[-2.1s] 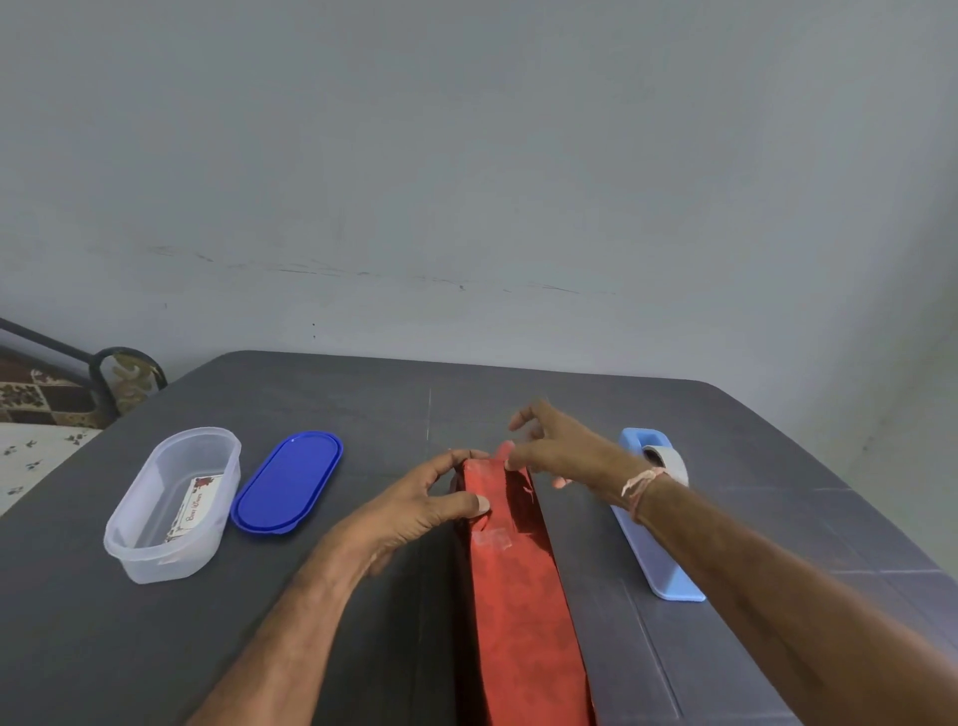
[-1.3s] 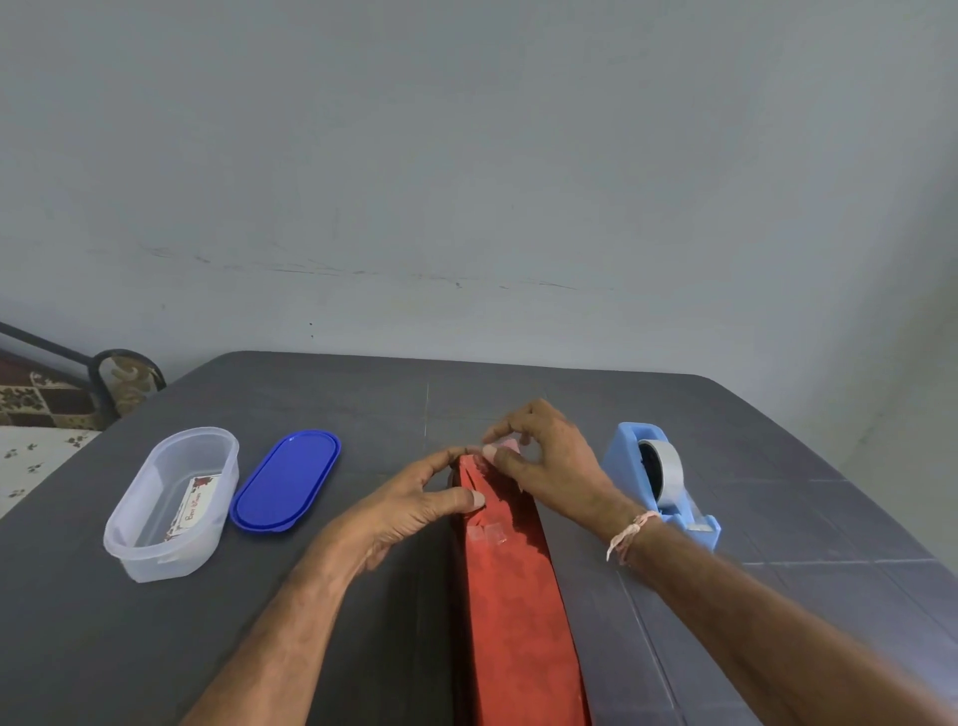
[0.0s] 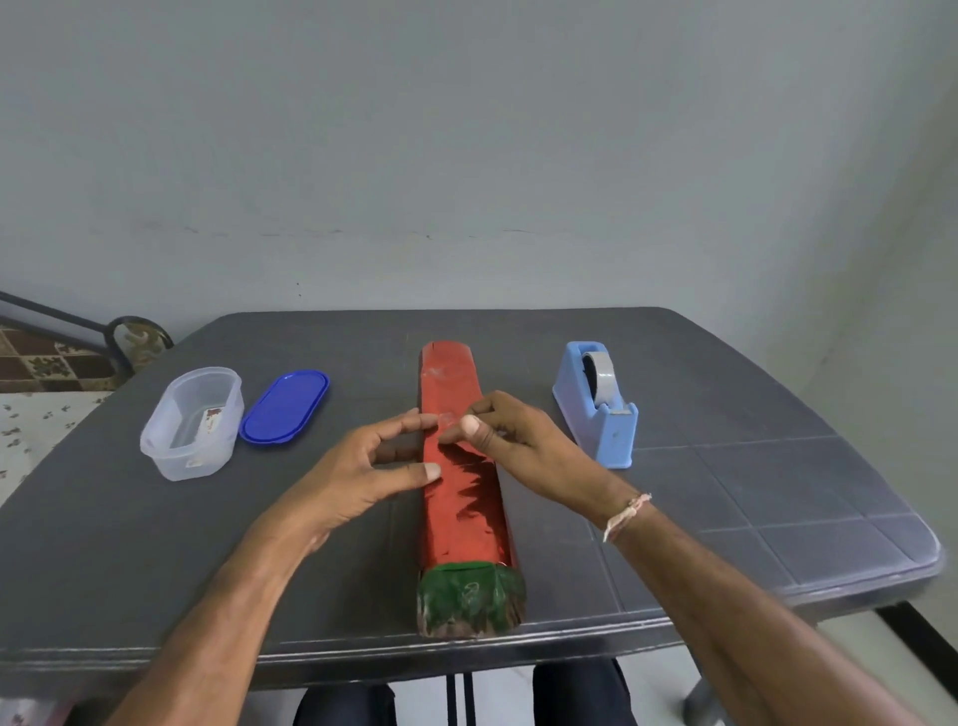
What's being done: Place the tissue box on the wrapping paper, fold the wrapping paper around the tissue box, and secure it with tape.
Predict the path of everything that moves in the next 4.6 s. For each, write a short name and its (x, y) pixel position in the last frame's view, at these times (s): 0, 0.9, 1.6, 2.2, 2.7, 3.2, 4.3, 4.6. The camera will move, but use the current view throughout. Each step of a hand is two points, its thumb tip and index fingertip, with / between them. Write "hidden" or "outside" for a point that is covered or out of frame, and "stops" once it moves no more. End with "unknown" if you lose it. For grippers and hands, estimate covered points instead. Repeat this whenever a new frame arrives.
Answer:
piece of clear tape: hidden hidden hidden (622, 418) (618, 452) (532, 423) (434, 467) (428, 476)
left hand: (443, 469)/(446, 411) (440, 484)/(444, 407) (447, 483)/(443, 408) (447, 485)/(443, 410) (447, 484)/(443, 410) (443, 479)/(436, 453) (457, 503)/(444, 450) (456, 502)/(445, 451)
right hand: (461, 420)/(442, 431) (614, 400)/(622, 403) (617, 408)/(619, 416) (622, 427)/(615, 442) (614, 456)/(618, 481) (531, 427)/(527, 444) (428, 460)/(456, 469) (409, 465)/(443, 475)

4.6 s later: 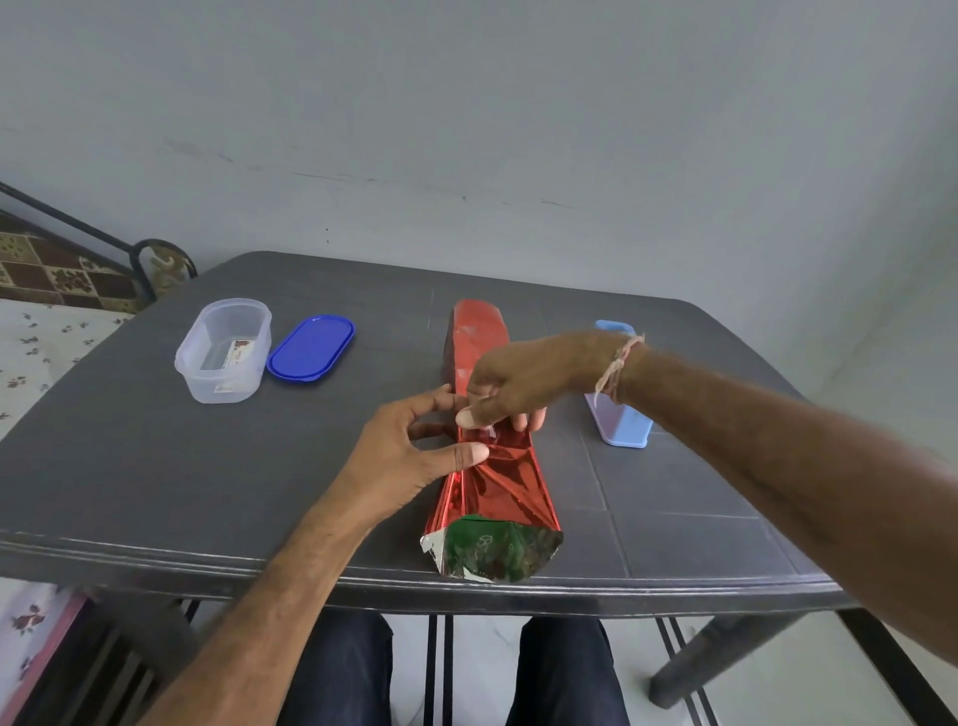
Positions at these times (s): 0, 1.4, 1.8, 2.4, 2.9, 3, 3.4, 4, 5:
piece of clear tape: (465, 425) hidden hidden (468, 435) (484, 429) stops
left hand: (493, 452)/(486, 403) (488, 454)/(481, 414) (487, 453)/(480, 415) (488, 452)/(477, 404) (491, 452)/(481, 407) (489, 451)/(480, 406) (477, 410)/(482, 399) stops

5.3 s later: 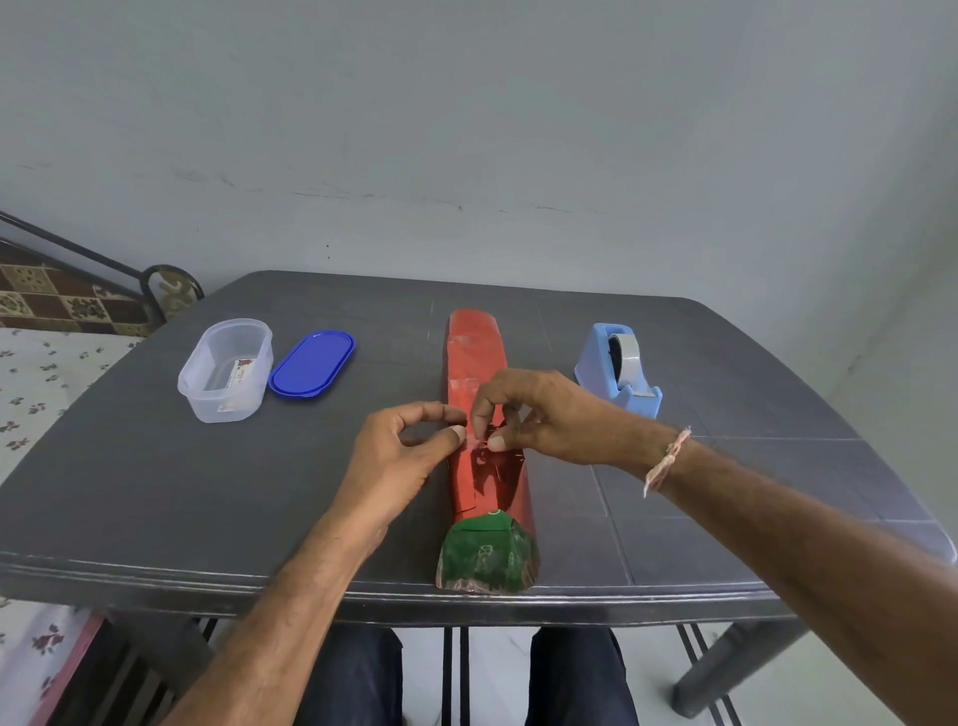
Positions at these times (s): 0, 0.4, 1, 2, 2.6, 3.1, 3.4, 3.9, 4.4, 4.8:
left hand: (464, 428)/(466, 414) (463, 427)/(465, 415) (464, 427)/(468, 413) (464, 428)/(465, 414) (461, 426)/(463, 412) (461, 428)/(465, 415) (463, 430)/(466, 418) (463, 430)/(466, 418) (464, 430)/(465, 416) (462, 418)/(451, 393)
right hand: (488, 439)/(480, 429) (477, 436)/(473, 431) (467, 425)/(474, 427) (492, 437)/(479, 429) (476, 437)/(471, 430) (482, 435)/(482, 439) (485, 436)/(481, 440) (515, 426)/(486, 436) (531, 419)/(503, 434) (489, 400)/(497, 373)

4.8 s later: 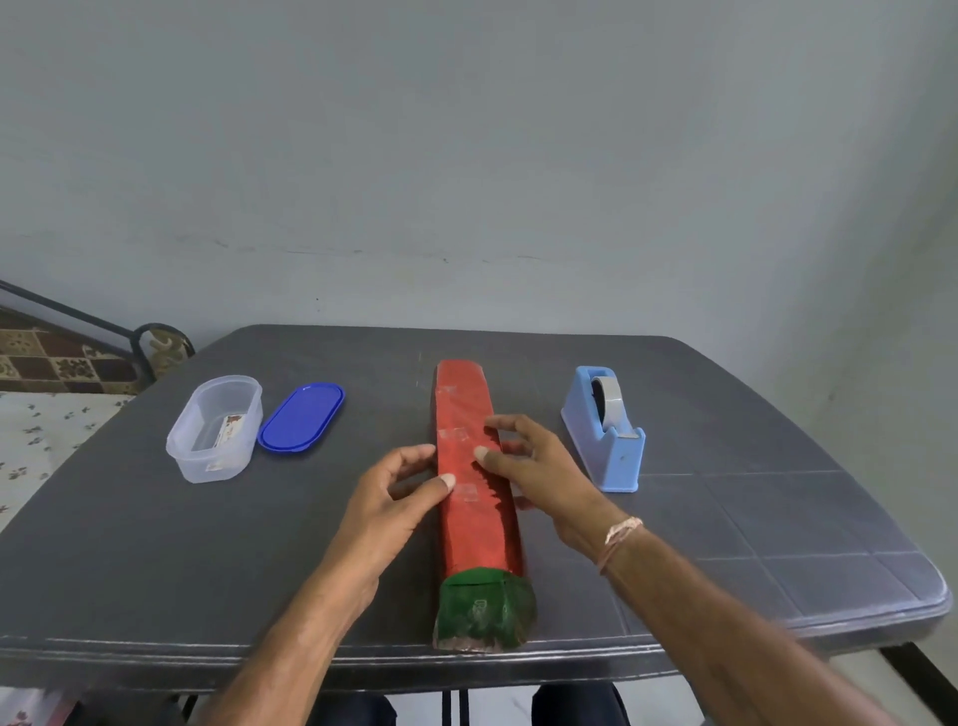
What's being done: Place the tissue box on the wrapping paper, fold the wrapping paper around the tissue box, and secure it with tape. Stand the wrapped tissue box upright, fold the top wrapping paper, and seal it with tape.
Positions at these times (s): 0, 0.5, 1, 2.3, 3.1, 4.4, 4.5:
tissue box in red foil wrapping paper: (474, 501) (498, 503) (502, 497) (499, 422) (497, 421) (496, 429) (495, 428)
left hand: (450, 470)/(438, 444) (485, 452)/(472, 428) (478, 427)/(477, 434) (479, 377)/(458, 349) (470, 362)/(478, 335) (479, 358)/(476, 346) (478, 353)/(476, 346)
right hand: (476, 450)/(483, 422) (487, 401)/(503, 415) (506, 426)/(498, 446) (520, 389)/(532, 351) (530, 377)/(540, 339) (548, 390)/(536, 376) (547, 390)/(536, 378)

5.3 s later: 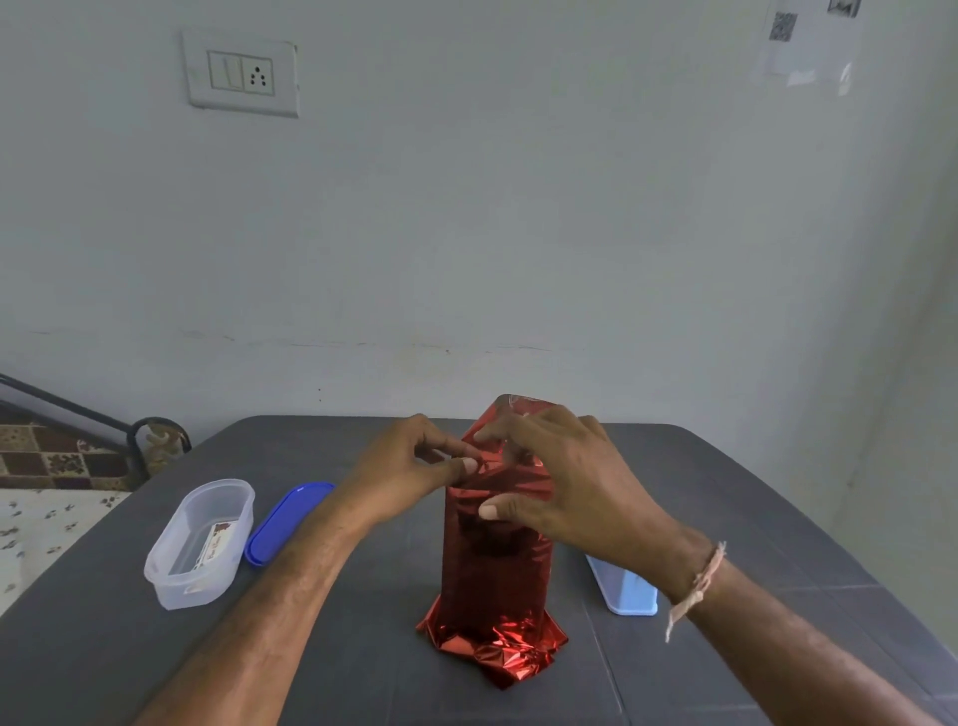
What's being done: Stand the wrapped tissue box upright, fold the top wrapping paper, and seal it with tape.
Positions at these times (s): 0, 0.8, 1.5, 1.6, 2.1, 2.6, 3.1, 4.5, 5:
left hand: (476, 459)/(482, 454) (467, 458)/(476, 453) (489, 461)/(484, 447) (489, 461)/(484, 447) (488, 463)/(485, 445) (488, 464)/(486, 445) (492, 469)/(494, 450) (518, 502)/(507, 448) (528, 503)/(509, 452)
right hand: (477, 506)/(479, 437) (471, 488)/(457, 430) (495, 509)/(492, 455) (501, 500)/(501, 439) (499, 521)/(493, 428) (509, 518)/(514, 510) (505, 532)/(515, 526) (579, 473)/(573, 459) (636, 526)/(644, 546)

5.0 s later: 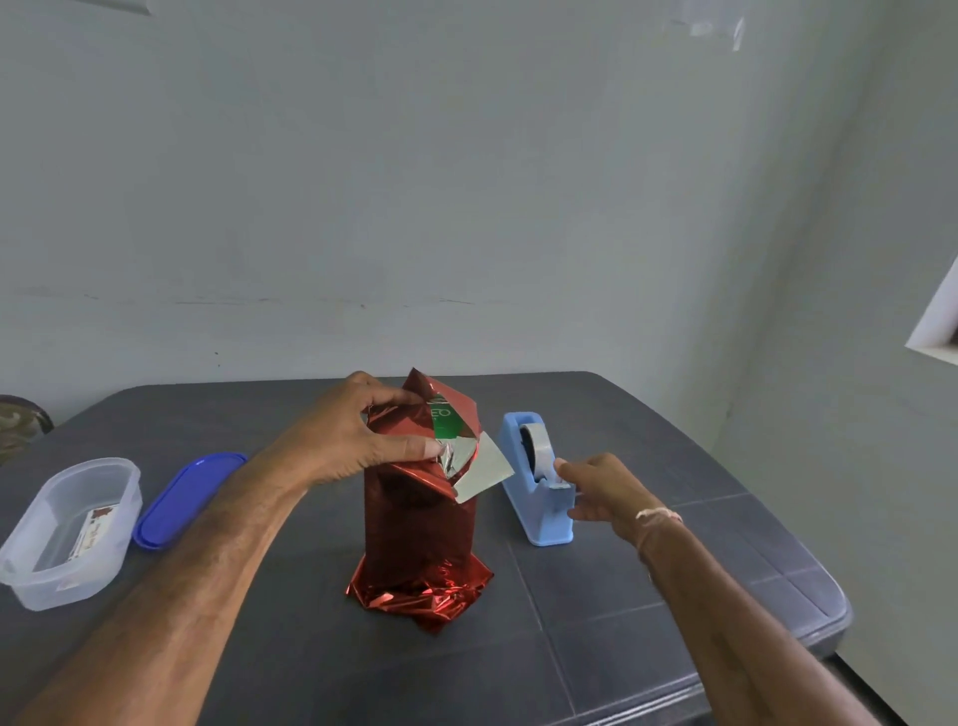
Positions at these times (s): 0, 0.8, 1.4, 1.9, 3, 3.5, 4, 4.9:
piece of clear tape: hidden hidden (560, 486) (562, 521) (428, 389) (425, 407) (425, 412) (429, 397)
right hand: (554, 464)/(562, 482) (554, 471)/(557, 481) (562, 492)/(566, 509) (558, 514)/(556, 530) (408, 400)/(426, 399) (413, 414)/(438, 407) (412, 421)/(436, 401) (454, 406)/(420, 404)

